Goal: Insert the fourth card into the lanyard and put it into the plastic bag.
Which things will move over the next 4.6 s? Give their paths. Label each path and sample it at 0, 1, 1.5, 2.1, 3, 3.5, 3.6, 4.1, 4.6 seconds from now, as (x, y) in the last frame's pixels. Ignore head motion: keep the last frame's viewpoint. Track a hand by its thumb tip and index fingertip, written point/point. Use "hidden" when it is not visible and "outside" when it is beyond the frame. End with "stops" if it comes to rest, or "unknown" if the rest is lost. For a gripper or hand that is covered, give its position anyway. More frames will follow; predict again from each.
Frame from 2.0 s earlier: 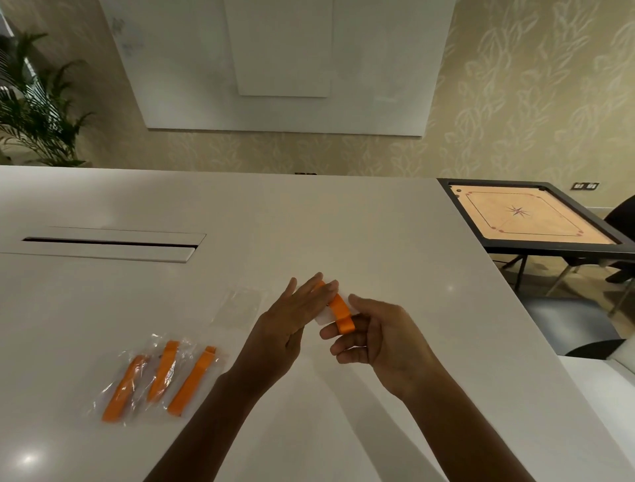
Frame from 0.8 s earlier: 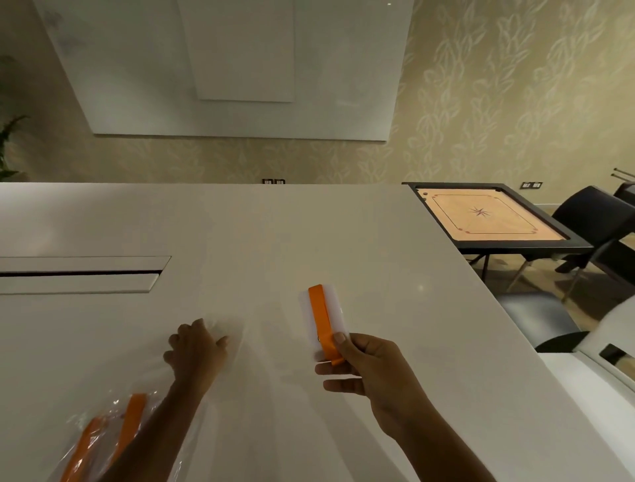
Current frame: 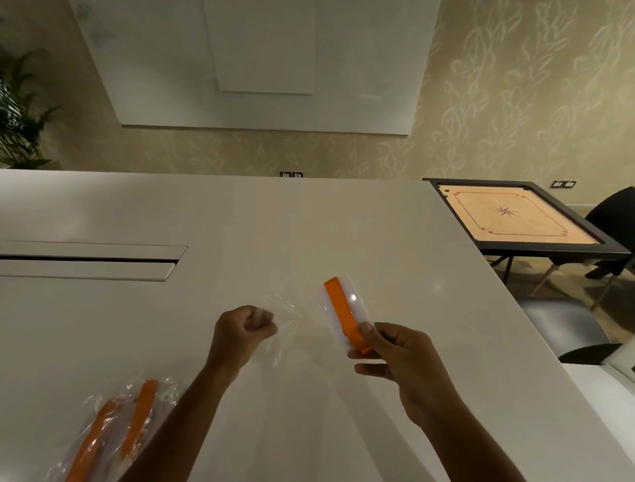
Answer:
card with orange lanyard: (346, 314) (386, 324) (388, 326) (383, 356) (358, 356) (357, 346) (358, 346) (363, 353) (366, 360)
clear plastic bag: (281, 326) (327, 331) (352, 344) (388, 371) (367, 374) (367, 364) (368, 364) (374, 370) (376, 373)
left hand: (275, 331)/(268, 326) (328, 338)/(330, 322) (351, 346)/(353, 335) (363, 338)/(379, 332) (341, 325)/(357, 317) (330, 316)/(342, 301) (332, 317)/(343, 301) (335, 323)/(345, 309) (334, 331)/(348, 317)
right hand: (366, 324)/(355, 328) (418, 320)/(414, 330) (418, 309)/(413, 315) (385, 328)/(397, 328) (371, 337)/(372, 299) (395, 324)/(394, 323) (396, 323)/(397, 326) (396, 322)/(398, 326) (359, 367)/(369, 327)

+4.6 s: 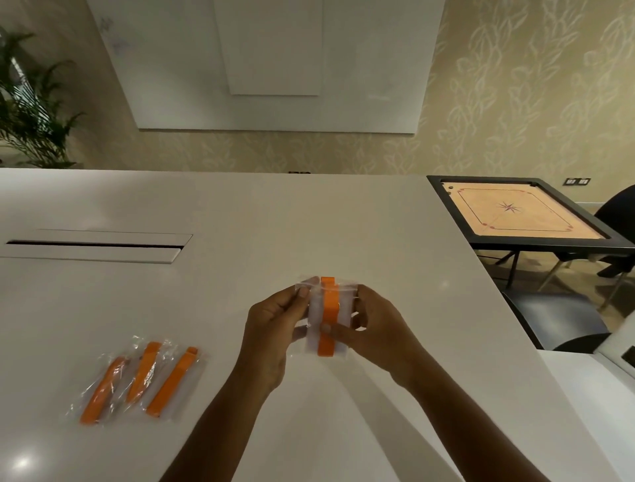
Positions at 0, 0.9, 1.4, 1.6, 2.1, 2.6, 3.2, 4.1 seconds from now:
card with orange lanyard: (328, 317) (317, 358) (275, 347) (253, 344) (199, 351) (97, 394) outside outside
clear plastic bag: (326, 318) (313, 360) (272, 347) (251, 343) (197, 350) (95, 393) outside outside
left hand: (302, 292)/(314, 280) (306, 352)/(297, 332) (268, 342)/(264, 323) (249, 339)/(247, 322) (195, 346)/(194, 329) (99, 388)/(111, 365) outside outside
right hand: (322, 322)/(334, 291) (310, 356)/(327, 332) (273, 342)/(292, 325) (252, 340)/(274, 322) (202, 345)/(230, 330) (108, 384)/(140, 362) outside outside

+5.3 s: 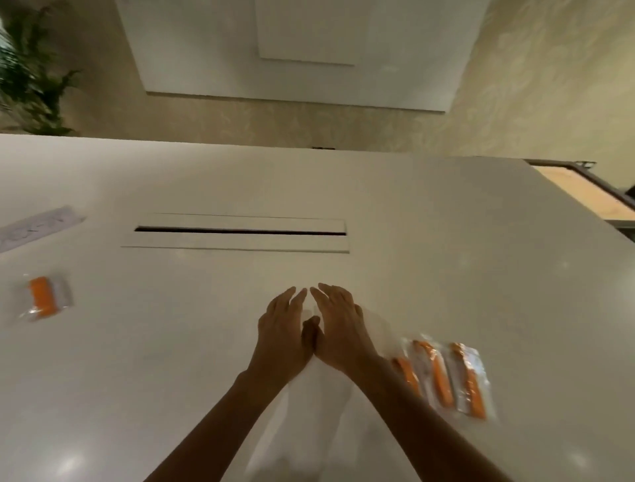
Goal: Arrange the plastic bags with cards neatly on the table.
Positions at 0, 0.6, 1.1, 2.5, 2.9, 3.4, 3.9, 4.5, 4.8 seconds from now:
bagged card with orange lanyard: (407, 376) (407, 376) (410, 398) (198, 309) (109, 296) (95, 279) (90, 275) (85, 280) (85, 280)
left hand: (312, 317)/(302, 291) (428, 376)/(391, 334) (413, 370)/(368, 335) (184, 299)/(159, 280) (89, 285)/(63, 275) (90, 270)/(53, 264) (102, 271)/(66, 261) (272, 296)/(252, 273) (360, 319)/(340, 292)
right hand: (313, 321)/(315, 289) (427, 368)/(430, 337) (418, 390)/(410, 366) (196, 310)/(212, 275) (103, 294)/(121, 265) (86, 277)/(101, 253) (109, 279)/(121, 257) (273, 301)/(271, 274) (362, 324)/(363, 292)

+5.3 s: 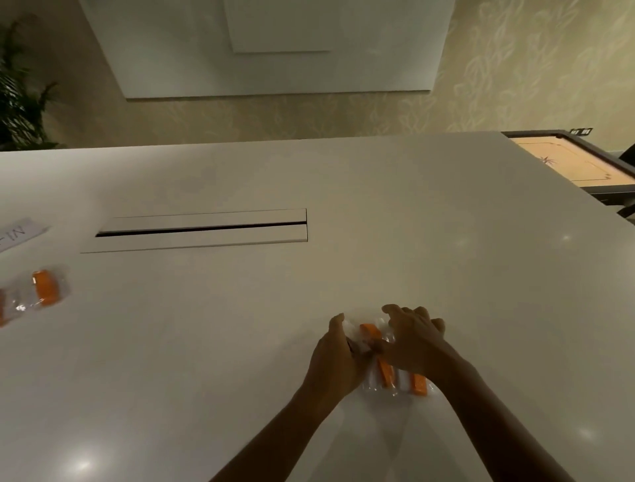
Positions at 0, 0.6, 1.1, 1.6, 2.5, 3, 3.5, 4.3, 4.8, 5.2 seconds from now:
bagged card with orange lanyard: (378, 355) (360, 346) (261, 303) (137, 278) (77, 268) stops
bagged card with orange lanyard: (418, 379) (418, 379) (418, 379) (418, 379) (418, 379) (418, 379) (418, 379) (418, 379) (420, 367) (411, 366)
left hand: (375, 347)/(344, 313) (356, 338)/(340, 322) (253, 304)/(230, 279) (125, 279)/(100, 265) (63, 264)/(34, 258) (95, 264)/(69, 245) (222, 287)/(205, 264) (389, 347)/(373, 312) (408, 357)/(382, 318) (405, 362)/(377, 321)
right hand: (369, 334)/(383, 305) (351, 336)/(368, 305) (250, 300)/(274, 274) (126, 275)/(155, 252) (72, 264)/(93, 248) (116, 263)/(131, 243) (222, 283)/(234, 256) (401, 329)/(414, 303) (418, 343)/(434, 322) (407, 339)/(427, 323)

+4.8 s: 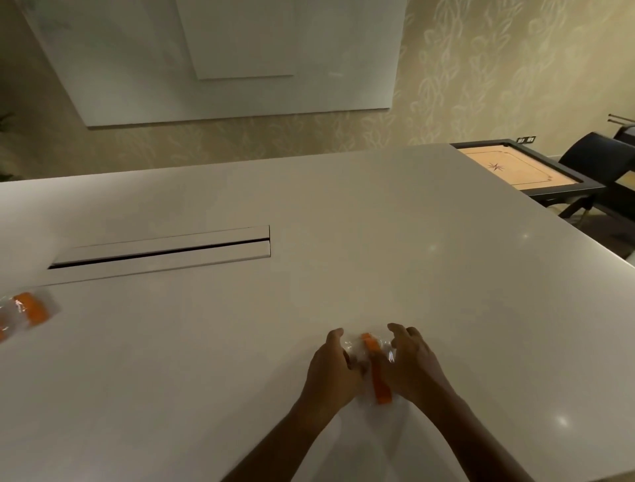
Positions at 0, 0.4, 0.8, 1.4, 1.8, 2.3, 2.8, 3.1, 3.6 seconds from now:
bagged card with orange lanyard: (377, 368) (369, 368) (313, 348) (116, 357) outside outside outside outside outside
left hand: (365, 360)/(341, 325) (363, 364)/(337, 328) (305, 350)/(280, 316) (101, 369)/(86, 338) outside outside outside outside outside
right hand: (374, 345)/(390, 323) (364, 342)/(384, 325) (306, 333)/(329, 311) (115, 356)/(140, 321) outside outside outside outside outside

